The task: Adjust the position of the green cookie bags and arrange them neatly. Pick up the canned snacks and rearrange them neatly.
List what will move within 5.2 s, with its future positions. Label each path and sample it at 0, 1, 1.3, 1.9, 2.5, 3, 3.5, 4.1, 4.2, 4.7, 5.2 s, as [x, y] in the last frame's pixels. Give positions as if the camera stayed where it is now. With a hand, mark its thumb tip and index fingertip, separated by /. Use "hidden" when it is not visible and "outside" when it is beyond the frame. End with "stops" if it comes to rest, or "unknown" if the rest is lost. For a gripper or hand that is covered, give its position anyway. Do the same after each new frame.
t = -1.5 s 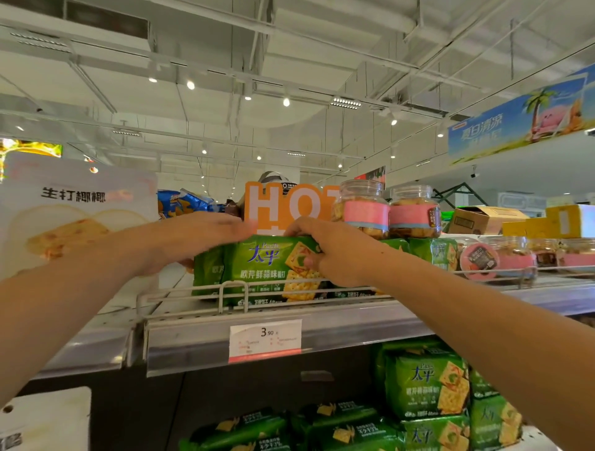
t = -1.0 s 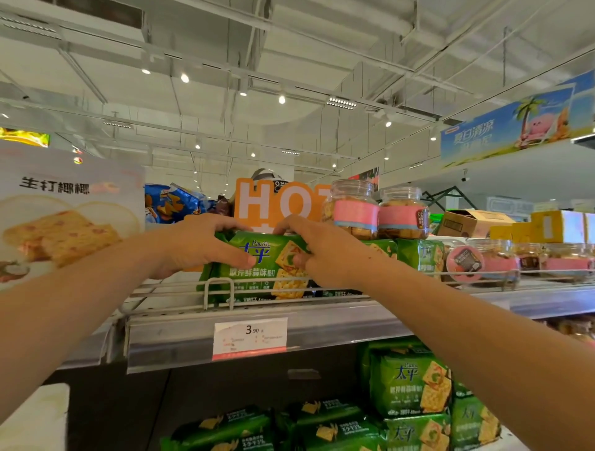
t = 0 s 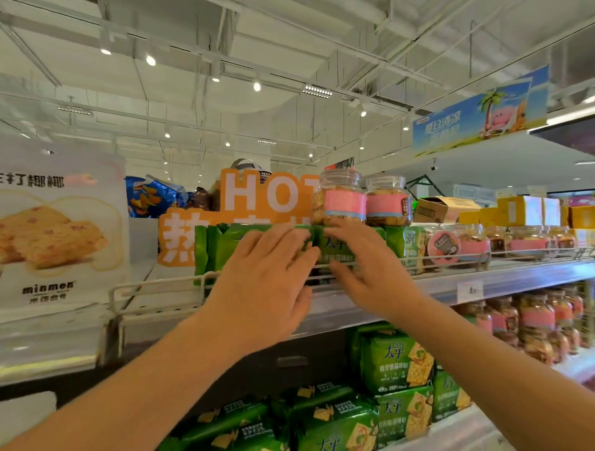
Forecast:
pink-label snack jar: [341, 198] [341, 198] [341, 198] [345, 202] [443, 187] [582, 234] [569, 227] [500, 233] [495, 239] [496, 247] [489, 247]
pink-label snack jar: [388, 202] [388, 202] [388, 202] [390, 203] [480, 191] outside outside [528, 230] [525, 235] [521, 246] [520, 246]
left hand: [305, 288]/[308, 251] [369, 275]/[351, 262] [376, 274]/[355, 266] [378, 183]/[357, 172] [464, 161]/[456, 147] outside/[589, 203] [579, 213]/[579, 203] [510, 222]/[515, 215] [505, 228]/[509, 222] [516, 248]/[502, 230] [508, 247]/[494, 226]
right hand: [329, 265]/[324, 230] [426, 269]/[414, 254] [426, 271]/[413, 257] [391, 183]/[392, 178] [482, 168]/[478, 161] outside outside [531, 216]/[521, 206] [528, 221]/[515, 212] [519, 227]/[510, 229] [517, 230]/[504, 221]

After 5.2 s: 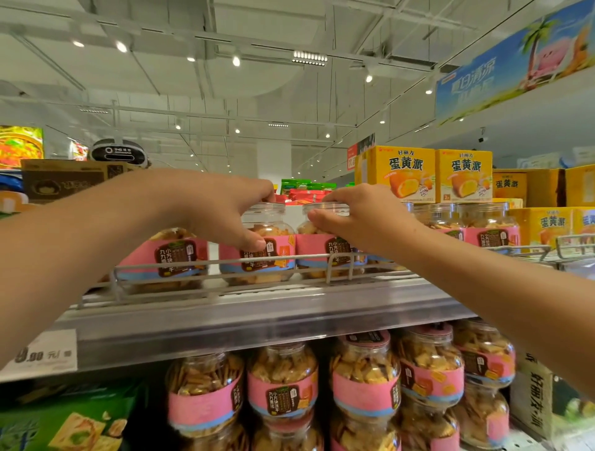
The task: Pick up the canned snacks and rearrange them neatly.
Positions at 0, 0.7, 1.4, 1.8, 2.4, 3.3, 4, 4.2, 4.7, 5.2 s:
pink-label snack jar: [82, 257] [82, 257] [70, 253] [77, 250] [91, 250] [74, 252] [77, 253] [56, 179] [218, 146] [255, 165]
pink-label snack jar: [163, 258] [163, 258] [163, 258] [165, 247] [169, 248] [168, 247] [162, 248] [149, 181] [307, 148] [327, 166]
left hand: [268, 246]/[275, 205] [75, 293]/[77, 262] [60, 252]/[61, 196] [63, 261]/[58, 235] [86, 218]/[108, 208] [74, 221]/[100, 209] [90, 217]/[94, 210] [65, 138]/[68, 133] [239, 100]/[232, 98] [281, 129]/[273, 139]
right hand: [305, 210]/[320, 194] [167, 296]/[160, 260] [149, 208]/[153, 204] [128, 214]/[153, 210] [134, 211]/[156, 208] [135, 216]/[149, 191] [124, 215]/[140, 213] [123, 138]/[131, 144] [280, 102]/[283, 106] [306, 129]/[304, 139]

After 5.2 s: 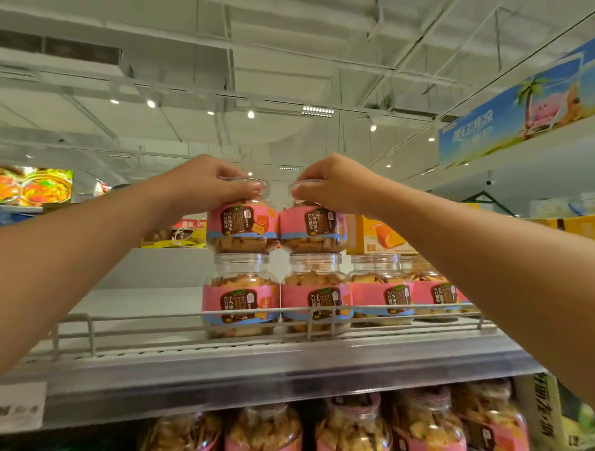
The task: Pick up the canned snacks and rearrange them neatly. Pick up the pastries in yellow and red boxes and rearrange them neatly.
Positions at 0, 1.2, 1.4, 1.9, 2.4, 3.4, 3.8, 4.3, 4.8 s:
yellow egg-yolk pie box: [383, 234] [383, 234] [383, 234] [383, 234] [383, 234] [399, 225] [474, 213] [541, 218] [532, 235]
yellow egg-yolk pie box: [447, 227] [447, 227] [447, 227] [447, 227] [447, 227] [453, 226] [558, 224] outside [584, 232]
left hand: [266, 187]/[261, 195] [377, 344]/[389, 309] [406, 354]/[409, 309] [457, 335]/[439, 307] [469, 311]/[452, 331] [409, 229]/[407, 188] [470, 220]/[477, 180] [553, 223]/[545, 191] [555, 240]/[537, 215]
right hand: [292, 186]/[292, 193] [409, 301]/[398, 290] [455, 307]/[445, 299] [502, 320]/[474, 297] [495, 262]/[480, 247] [442, 235]/[434, 190] [548, 236]/[536, 192] [588, 219]/[580, 187] [574, 238]/[563, 216]

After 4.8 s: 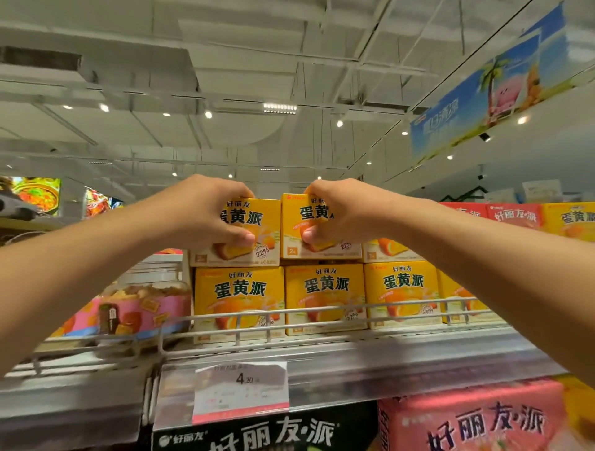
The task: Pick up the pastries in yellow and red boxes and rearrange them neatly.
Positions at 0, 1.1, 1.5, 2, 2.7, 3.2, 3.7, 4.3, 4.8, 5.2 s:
red chocolate pie box: [514, 217] [514, 217] [514, 217] [514, 217] [514, 217] [508, 230] [530, 223] outside outside outside
left hand: [256, 238]/[257, 204] [251, 203]/[248, 178] [363, 364]/[354, 308] [489, 352]/[450, 288] [535, 318]/[489, 310] [529, 316]/[494, 315] [530, 318]/[491, 316] outside outside outside
right hand: [300, 235]/[309, 206] [318, 251]/[309, 220] [409, 312]/[400, 290] [542, 305]/[519, 288] [591, 311]/[559, 289] [500, 231]/[496, 180] [523, 228]/[524, 194] outside outside outside

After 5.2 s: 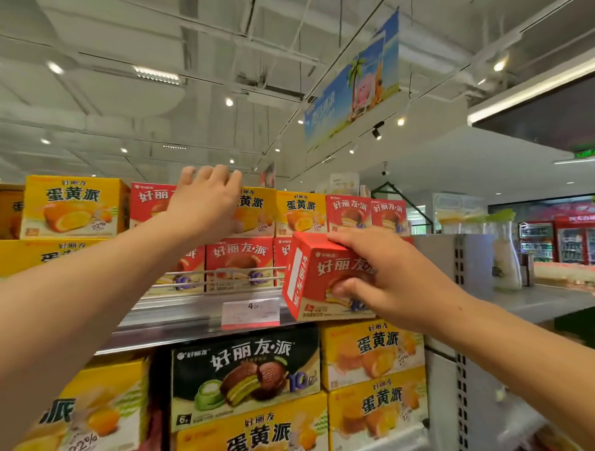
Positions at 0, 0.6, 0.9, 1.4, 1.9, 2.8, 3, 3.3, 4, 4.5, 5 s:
red chocolate pie box: [330, 277] [303, 179] [249, 170] [241, 192] [236, 212] stops
yellow egg-yolk pie box: [249, 212] [193, 158] [71, 171] [63, 200] [101, 211] [109, 206] [8, 212] outside outside outside outside
yellow egg-yolk pie box: [301, 213] [301, 213] [301, 213] [301, 213] [301, 213] [283, 173] [189, 188] outside outside outside outside
left hand: [248, 224]/[237, 178] [182, 170]/[178, 111] [47, 187]/[48, 116] [34, 216]/[34, 144] [77, 228]/[81, 161] [89, 224]/[93, 166] outside outside outside outside outside
right hand: [328, 289]/[318, 233] [303, 184]/[296, 141] [243, 173]/[235, 136] [229, 192]/[229, 164] [229, 205]/[230, 169] [282, 191]/[280, 150] [188, 207]/[180, 153] outside outside outside outside

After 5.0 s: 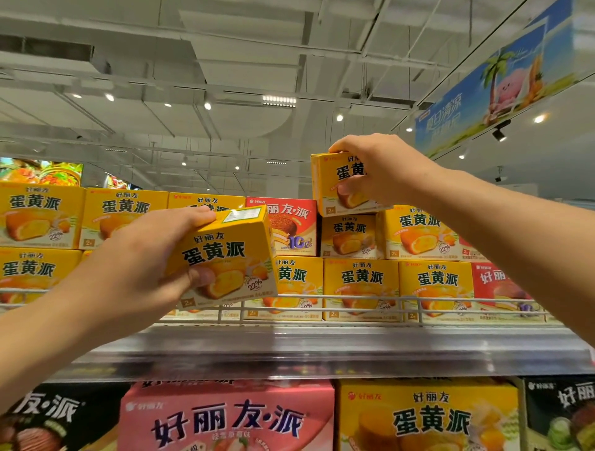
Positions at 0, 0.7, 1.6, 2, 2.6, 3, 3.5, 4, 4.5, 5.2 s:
red chocolate pie box: [286, 226] [286, 226] [277, 226] [275, 218] [368, 320] [388, 334] [385, 338] [573, 390] outside outside
yellow egg-yolk pie box: [223, 258] [225, 261] [192, 260] [153, 227] [277, 170] [286, 209] [285, 225] [285, 225] hidden hidden
yellow egg-yolk pie box: [348, 184] [357, 229] [361, 227] [361, 227] [361, 227] [361, 227] [361, 227] [361, 227] [361, 227] hidden
left hand: [209, 277]/[217, 211] [208, 280]/[218, 214] [173, 283]/[188, 212] [138, 244]/[149, 177] [274, 177]/[275, 147] [285, 210]/[288, 185] [312, 213]/[317, 169] [583, 387]/[543, 286] outside [561, 226]/[530, 210]
right hand: [337, 187]/[331, 147] [337, 226]/[331, 198] [266, 228]/[274, 192] [274, 223]/[270, 187] [371, 326]/[357, 266] [389, 334]/[368, 279] [390, 338]/[370, 289] [594, 394]/[558, 319] outside outside

